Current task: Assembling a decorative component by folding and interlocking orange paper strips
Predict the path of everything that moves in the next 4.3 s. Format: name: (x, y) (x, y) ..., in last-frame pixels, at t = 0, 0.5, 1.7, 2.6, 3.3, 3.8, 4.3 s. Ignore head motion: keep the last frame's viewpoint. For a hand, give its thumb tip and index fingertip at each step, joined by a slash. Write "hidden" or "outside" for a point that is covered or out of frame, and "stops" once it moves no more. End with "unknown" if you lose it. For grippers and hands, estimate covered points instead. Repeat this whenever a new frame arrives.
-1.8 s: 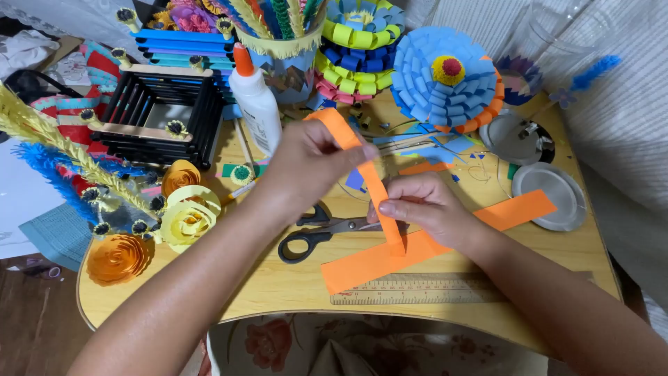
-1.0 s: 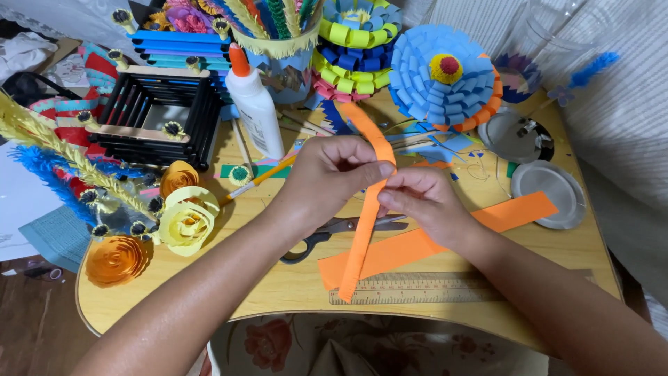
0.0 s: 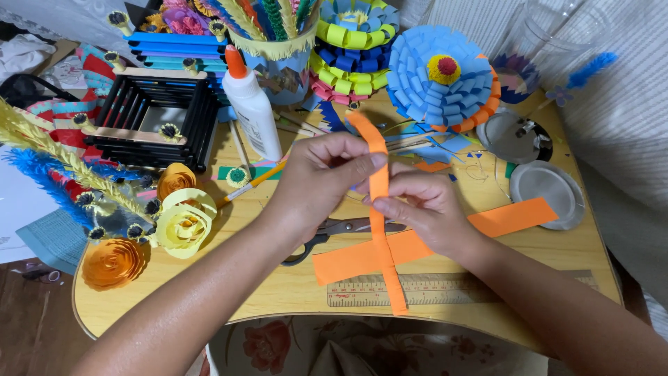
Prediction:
narrow fringed orange paper strip: (378, 209) (373, 208) (374, 192) (392, 174) (388, 172) (344, 96) (359, 159)
left hand: (385, 161)/(382, 166) (385, 157)/(384, 157) (303, 83)/(303, 89) (385, 187)/(389, 169) (373, 169)/(396, 154) (313, 97)/(330, 91) (376, 165)/(367, 172)
right hand: (368, 202)/(370, 212) (371, 194)/(382, 207) (380, 197)/(369, 188) (402, 162)/(402, 142) (391, 190)/(387, 126) (413, 167)/(411, 153) (398, 176)/(400, 169)

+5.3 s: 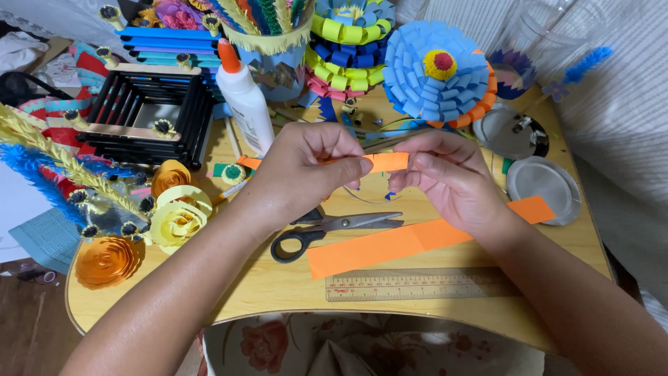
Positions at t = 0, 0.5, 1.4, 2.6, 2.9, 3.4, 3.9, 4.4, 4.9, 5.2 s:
narrow fringed orange paper strip: (350, 162) (349, 166) (358, 176) (350, 180) (352, 176) (370, 164) (389, 176) (381, 197) stops
left hand: (371, 163)/(366, 171) (375, 168)/(364, 177) (384, 178)/(376, 189) (377, 179)/(380, 179) (377, 179)/(366, 162) (381, 166)/(366, 193) (391, 174)/(388, 177) (383, 169)/(393, 167) (377, 170)/(391, 177) (374, 173)/(388, 175)
right hand: (419, 158)/(401, 149) (407, 171)/(397, 158) (397, 172)/(399, 158) (398, 184)/(387, 165) (403, 169)/(399, 149) (411, 172)/(401, 149) (404, 167)/(413, 154) (398, 176)/(401, 168) (394, 178)/(397, 172) (391, 177)/(396, 173)

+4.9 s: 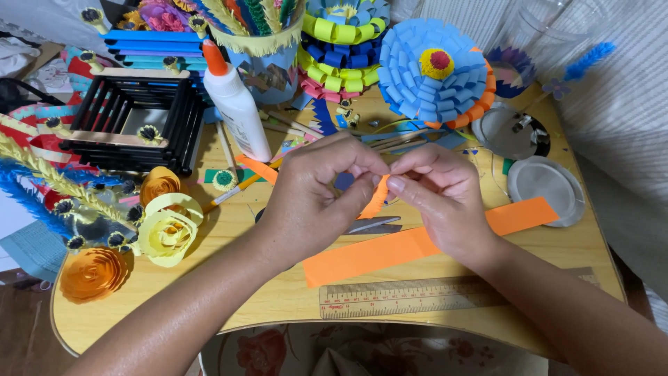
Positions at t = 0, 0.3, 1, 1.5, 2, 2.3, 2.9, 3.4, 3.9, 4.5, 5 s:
narrow fringed orange paper strip: (373, 203) (374, 204) (370, 200) (369, 197) (375, 189) (377, 185) (380, 178) (380, 186) (372, 197) (378, 187) (373, 196)
left hand: (372, 174)/(386, 181) (369, 177)/(383, 179) (374, 174)/(379, 173) (371, 172)/(377, 176) (371, 173)/(378, 177) (368, 171)/(372, 182) (367, 174)/(370, 180) (370, 177)/(373, 183) (373, 175)/(377, 183) (371, 174)/(374, 182) (375, 174)/(379, 180)

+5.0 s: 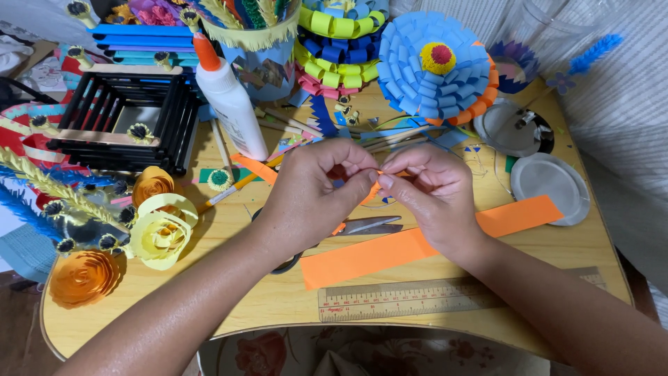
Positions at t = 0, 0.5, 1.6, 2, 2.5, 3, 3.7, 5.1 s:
narrow fringed orange paper strip: (372, 194) (375, 181) (343, 243) (341, 243) (342, 244) (342, 245) (341, 251) (338, 246)
left hand: (374, 172)/(378, 178) (374, 169)/(380, 169) (339, 124)/(346, 122) (374, 160)/(381, 154) (370, 169)/(378, 165) (370, 174)/(380, 168) (365, 175)/(373, 156) (365, 168)/(372, 156)
right hand: (381, 180)/(386, 173) (379, 183)/(390, 160) (417, 221)/(400, 240) (381, 175)/(382, 149) (381, 174)/(384, 161) (381, 175)/(384, 162) (382, 174)/(386, 167) (379, 183)/(378, 163)

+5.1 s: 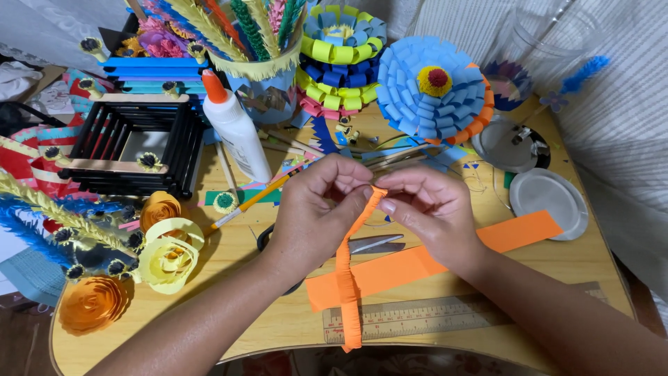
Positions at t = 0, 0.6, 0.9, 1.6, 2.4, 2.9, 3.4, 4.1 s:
left hand: (368, 190)/(375, 179) (370, 194)/(375, 179) (369, 191)/(379, 186) (371, 190)/(380, 184) (371, 189)/(378, 185) (371, 190)/(378, 185) (379, 203)/(374, 172) (381, 198)/(369, 155)
right hand: (382, 204)/(380, 184) (382, 199)/(384, 189) (379, 203)/(383, 187) (383, 197)/(385, 188) (380, 201)/(381, 182) (383, 200)/(387, 187) (382, 224)/(372, 184) (391, 220)/(384, 189)

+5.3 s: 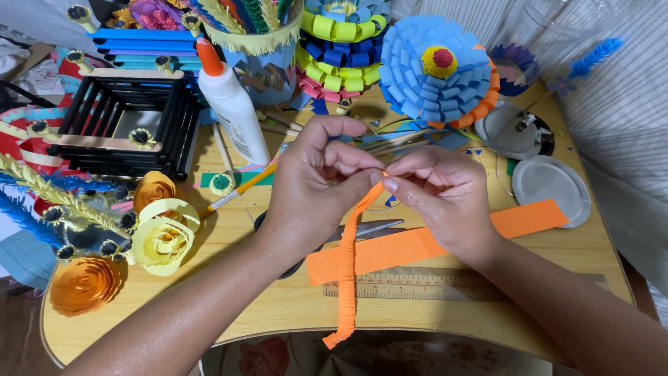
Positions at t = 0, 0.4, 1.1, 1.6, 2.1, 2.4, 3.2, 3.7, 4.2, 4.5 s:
narrow fringed orange paper strip: (348, 254) (351, 254) (360, 260) (360, 259) (364, 258) (366, 257) (379, 254) (423, 250) (432, 220) (422, 229)
left hand: (380, 173)/(363, 135) (375, 169)/(361, 138) (375, 170)/(382, 164) (375, 171)/(381, 163) (375, 172)/(381, 164) (372, 169)/(381, 160) (373, 174)/(381, 165) (365, 165)/(369, 154) (337, 142)/(349, 123) (351, 147)/(355, 129)
right hand: (387, 182)/(390, 175) (387, 185)/(388, 171) (379, 179)/(382, 160) (380, 175)/(382, 162) (378, 179)/(380, 165) (375, 184)/(377, 158) (372, 179)/(376, 162) (390, 185)/(379, 157) (464, 141)/(402, 174) (384, 178)/(380, 148)

